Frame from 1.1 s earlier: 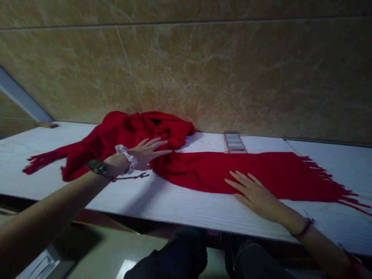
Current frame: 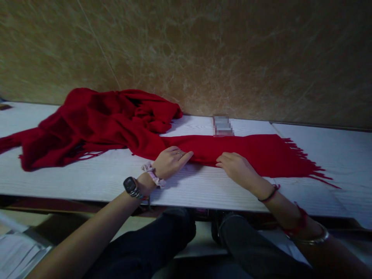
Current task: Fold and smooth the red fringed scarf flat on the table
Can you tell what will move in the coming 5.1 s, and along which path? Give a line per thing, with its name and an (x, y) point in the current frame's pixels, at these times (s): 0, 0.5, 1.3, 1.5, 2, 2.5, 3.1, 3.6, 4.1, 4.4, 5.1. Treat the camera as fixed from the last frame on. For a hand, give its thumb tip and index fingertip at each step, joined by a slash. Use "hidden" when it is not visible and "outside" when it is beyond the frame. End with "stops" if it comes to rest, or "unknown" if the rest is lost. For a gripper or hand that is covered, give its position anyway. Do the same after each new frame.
red fringed scarf: (174, 143) (172, 144) (172, 145) (171, 147) (169, 148) (171, 147) (171, 147) (176, 152) (165, 146) (160, 148) (166, 147)
left hand: (186, 156)/(192, 155) (188, 159)/(189, 161) (176, 161)/(178, 162) (170, 164)/(176, 165) (167, 171)/(180, 166) (167, 169)/(176, 164) (181, 172)/(182, 163) (172, 155)/(173, 154) (189, 158)/(191, 148) (189, 155)/(188, 145) (201, 152)/(201, 142)
right hand: (216, 164)/(216, 164) (208, 166)/(207, 167) (212, 165)/(211, 167) (210, 169)/(206, 169) (211, 174)/(200, 172) (211, 173)/(199, 168) (214, 174)/(200, 169) (214, 175)/(199, 170) (214, 174)/(200, 170) (209, 173)/(201, 166) (213, 166)/(210, 151)

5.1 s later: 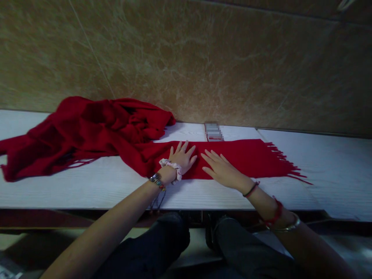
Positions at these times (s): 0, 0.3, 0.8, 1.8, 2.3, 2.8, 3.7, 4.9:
red fringed scarf: (160, 153) (160, 153) (159, 151) (160, 151) (158, 152) (158, 153) (148, 150) (170, 160)
left hand: (194, 157)/(193, 148) (195, 158)/(193, 149) (194, 152)/(191, 144) (193, 153)/(191, 145) (193, 153)/(191, 145) (193, 153)/(191, 145) (191, 152)/(191, 144) (184, 143)/(185, 143)
right hand: (204, 170)/(201, 156) (222, 167)/(220, 155) (227, 149)/(226, 141) (250, 158)/(248, 150) (229, 168)/(226, 157) (230, 166)/(225, 154) (202, 173)/(195, 172) (187, 178)/(185, 178)

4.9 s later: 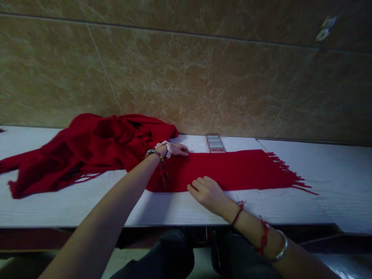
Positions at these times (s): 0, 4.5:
red fringed scarf: (174, 172) (183, 169)
right hand: (192, 190)/(190, 190) (219, 179)/(214, 178)

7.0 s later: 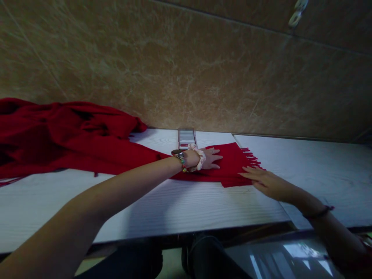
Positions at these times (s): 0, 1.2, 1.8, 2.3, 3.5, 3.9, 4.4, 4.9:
red fringed scarf: (148, 157) (118, 164) (115, 159) (129, 164) (130, 164) (135, 166) stops
left hand: (219, 158)/(220, 154) (163, 173)/(178, 168) (157, 165)/(174, 159) (187, 178)/(193, 170) (189, 176)/(189, 177) (190, 181)/(191, 181) (199, 185)/(207, 185) (197, 182)/(206, 182)
right hand: (252, 179)/(236, 173) (213, 174)/(215, 156) (206, 180)/(196, 165) (214, 173)/(207, 167) (230, 177)/(223, 178) (239, 179)/(231, 178) (234, 183)/(227, 180) (234, 182)/(229, 182)

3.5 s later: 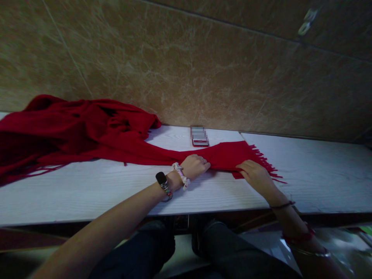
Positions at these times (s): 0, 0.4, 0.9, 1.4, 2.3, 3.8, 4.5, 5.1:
left hand: (205, 167)/(205, 168) (206, 171)/(206, 172) (214, 175)/(221, 175) (212, 173)/(219, 173) (212, 179)/(220, 172) (223, 183)/(227, 174) (220, 185)/(226, 175) (220, 181)/(224, 173)
right hand: (242, 169)/(234, 169) (249, 170)/(241, 170) (245, 173)/(238, 171) (245, 173)/(240, 173) (247, 172)/(241, 173) (231, 166)/(227, 157) (233, 156)/(226, 150) (240, 159)/(236, 151)

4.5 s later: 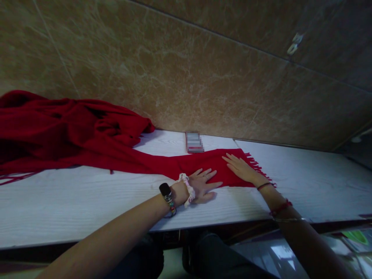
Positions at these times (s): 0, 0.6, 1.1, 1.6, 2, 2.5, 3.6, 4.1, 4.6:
red fringed scarf: (151, 164) (150, 165) (149, 165) (143, 160) (144, 160) (134, 157) (170, 171) (173, 173) (173, 165)
left hand: (215, 196)/(221, 185) (214, 191)/(218, 183) (207, 169)/(211, 169) (187, 170)/(188, 171) (192, 172)/(198, 172) (182, 165)/(181, 167) (181, 160)/(179, 159) (184, 161)/(180, 159) (178, 150)/(178, 150)
right hand: (228, 165)/(221, 158) (235, 167)/(231, 159) (222, 167)/(219, 159) (223, 168)/(220, 160) (223, 167)/(220, 160) (223, 167)/(220, 160) (224, 168)/(221, 160) (223, 168)/(220, 160) (223, 170)/(218, 162)

